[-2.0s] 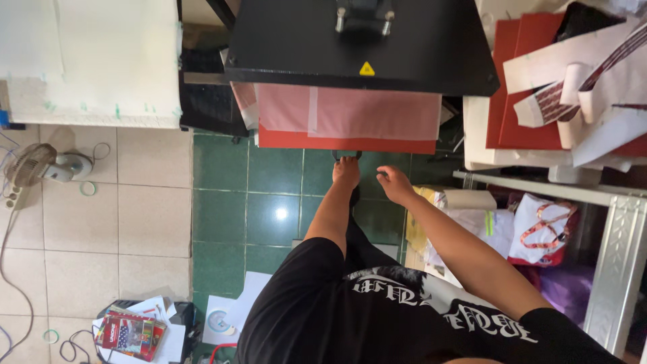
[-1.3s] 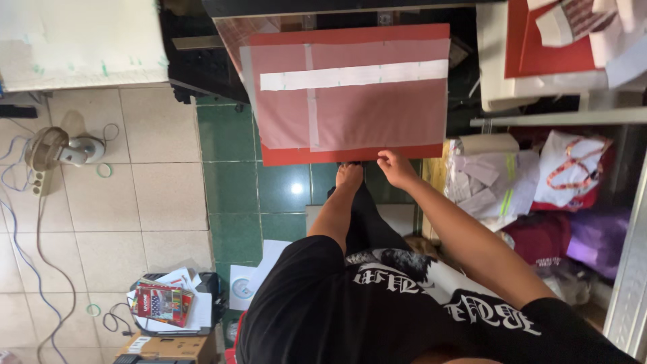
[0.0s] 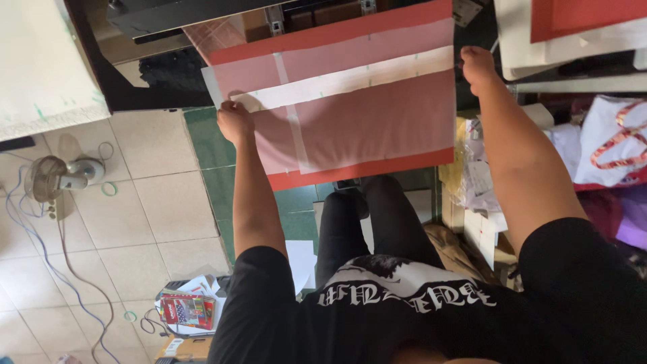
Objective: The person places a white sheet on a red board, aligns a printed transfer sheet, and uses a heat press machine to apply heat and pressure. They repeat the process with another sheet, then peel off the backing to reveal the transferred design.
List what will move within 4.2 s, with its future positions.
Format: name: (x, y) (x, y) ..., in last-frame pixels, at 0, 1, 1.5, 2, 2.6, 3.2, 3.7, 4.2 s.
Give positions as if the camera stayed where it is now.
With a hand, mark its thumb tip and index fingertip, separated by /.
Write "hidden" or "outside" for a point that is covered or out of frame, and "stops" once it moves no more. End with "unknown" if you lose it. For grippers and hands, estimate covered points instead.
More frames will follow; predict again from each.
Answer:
long white transfer paper strip: (346, 80) (342, 87) (345, 89) (346, 94) (343, 115) (338, 129) (398, 164) (368, 173)
translucent protective sheet: (339, 101) (341, 107) (343, 110) (349, 128) stops
left hand: (237, 103)/(235, 105) (246, 105)/(245, 107) (249, 110)/(242, 111) (258, 108)/(253, 105) (322, 126)/(281, 90) (285, 145)/(267, 127) (335, 167)/(318, 159) (276, 177)/(262, 162)
right hand: (461, 46)/(456, 50) (449, 94)/(446, 95) (460, 95)/(460, 94) (421, 128)/(425, 122) (331, 132)/(320, 92) (321, 149)/(312, 116) (333, 157)/(315, 139) (408, 118)/(401, 123)

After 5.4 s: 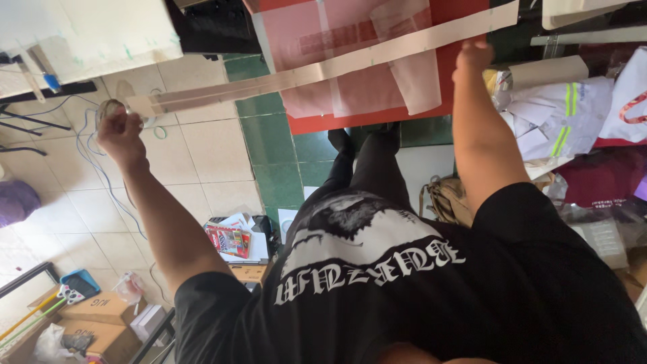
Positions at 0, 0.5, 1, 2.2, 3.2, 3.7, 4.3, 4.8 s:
long white transfer paper strip: (329, 69) (361, 73) (378, 67) (360, 80) (359, 72) (371, 61) (366, 59) (366, 59)
translucent protective sheet: (349, 53) (349, 53) (349, 53) (350, 63) (352, 52) (355, 38) (356, 54) (356, 49)
left hand: (135, 117)/(127, 112) (201, 114)/(197, 111) (406, 99)/(392, 92) (430, 84)/(399, 95) (298, 130)/(297, 135) (271, 74)/(262, 89) (265, 70)/(242, 77) (267, 76)/(254, 78)
right hand: (465, 39)/(473, 38) (506, 27)/(507, 22) (480, 57)/(483, 55) (445, 71)/(448, 69) (457, 49)/(459, 49) (466, 39)/(468, 38) (471, 37)/(476, 35) (469, 37)/(473, 34)

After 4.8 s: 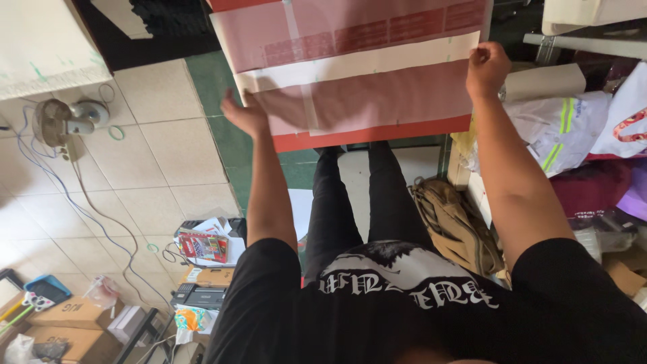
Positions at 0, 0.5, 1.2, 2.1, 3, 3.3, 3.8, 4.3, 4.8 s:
long white transfer paper strip: (359, 64) (358, 57) (354, 75) (352, 56) (359, 53) (350, 63) (348, 48) stops
translucent protective sheet: (356, 71) (362, 59) (390, 42) (328, 50) (322, 49) (318, 71) (316, 48) (316, 42) (316, 36)
left hand: (249, 87)/(234, 88) (468, 46)/(470, 37) (517, 52)/(518, 46) (224, 79)/(223, 78) (223, 87)/(226, 85) (267, 149)/(267, 152) (261, 137)/(261, 139) (256, 133)/(256, 135) (255, 132)/(254, 135)
right hand: (474, 47)/(479, 45) (456, 57)/(464, 44) (449, 64)/(476, 45) (447, 55)/(457, 46) (465, 43)/(467, 38) (451, 55)/(454, 45) (468, 50)/(475, 43) (470, 40)/(474, 36) (470, 41)/(475, 34)

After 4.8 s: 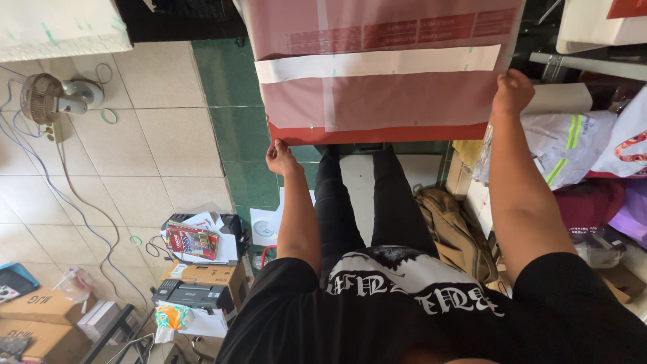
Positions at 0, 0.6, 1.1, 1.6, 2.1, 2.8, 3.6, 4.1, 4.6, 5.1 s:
red sliding press board: (384, 61) (384, 61) (384, 61) (384, 61) (376, 64) (379, 40) (376, 51) stops
black heat press lid with lever: outside outside outside outside outside outside outside (395, 35) (356, 21) outside
left hand: (276, 139)/(273, 142) (354, 147)/(348, 144) (335, 152)/(336, 155) (359, 152)/(355, 142) (364, 150)/(359, 140) (358, 100)/(362, 97) (372, 58)/(365, 49) (378, 67)/(371, 49) (371, 38)/(366, 20) (362, 35)/(356, 23)
right hand: (501, 70)/(505, 65) (473, 65)/(493, 54) (501, 48)/(506, 51) (501, 51)/(502, 46) (491, 68)/(502, 57) (411, 127)/(415, 119) (412, 128)/(416, 119) (442, 108)/(451, 94) outside (306, 3)/(325, 12)

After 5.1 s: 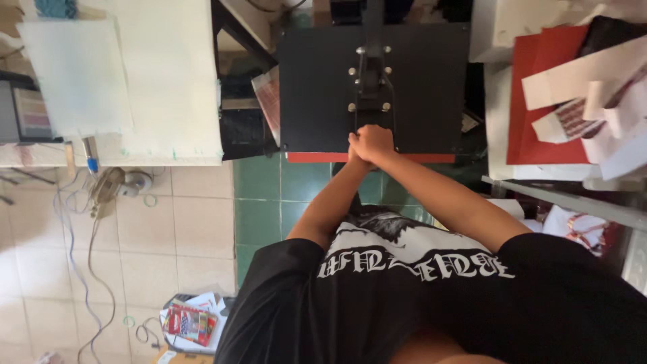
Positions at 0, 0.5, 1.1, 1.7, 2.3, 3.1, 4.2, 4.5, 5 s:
black heat press lid with lever: (372, 89) (378, 91) (381, 103) stops
left hand: (385, 158)/(381, 150) (380, 156)/(376, 148) (366, 190)/(362, 180) (351, 228)/(350, 225) (343, 231)/(342, 229) (358, 228)/(357, 219) (358, 231)/(357, 221) (348, 235)/(348, 226) (325, 242)/(327, 235)
right hand: (351, 137)/(362, 143) (352, 144)/(363, 146) (403, 192)/(407, 181) (404, 225)/(407, 216) (403, 240)/(404, 231) (403, 228)/(406, 217) (412, 235)/(413, 222) (412, 239)/(414, 226) (397, 243)/(400, 229)

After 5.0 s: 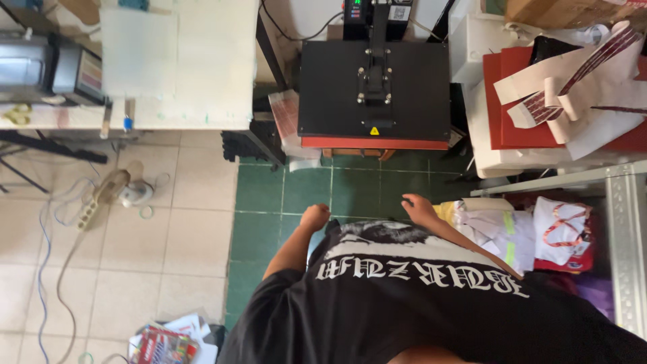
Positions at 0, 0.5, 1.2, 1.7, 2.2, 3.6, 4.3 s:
left hand: (330, 210)/(330, 207) (344, 190)/(344, 185) (357, 138)/(356, 129) (363, 136)/(360, 116) (364, 133)/(360, 117) (357, 140)/(353, 129) (363, 139)/(357, 133)
right hand: (398, 200)/(400, 191) (404, 195)/(407, 187) (424, 134)/(425, 128) (417, 138)/(418, 132) (400, 128)/(400, 119) (390, 137)/(390, 125) (396, 144)/(397, 134)

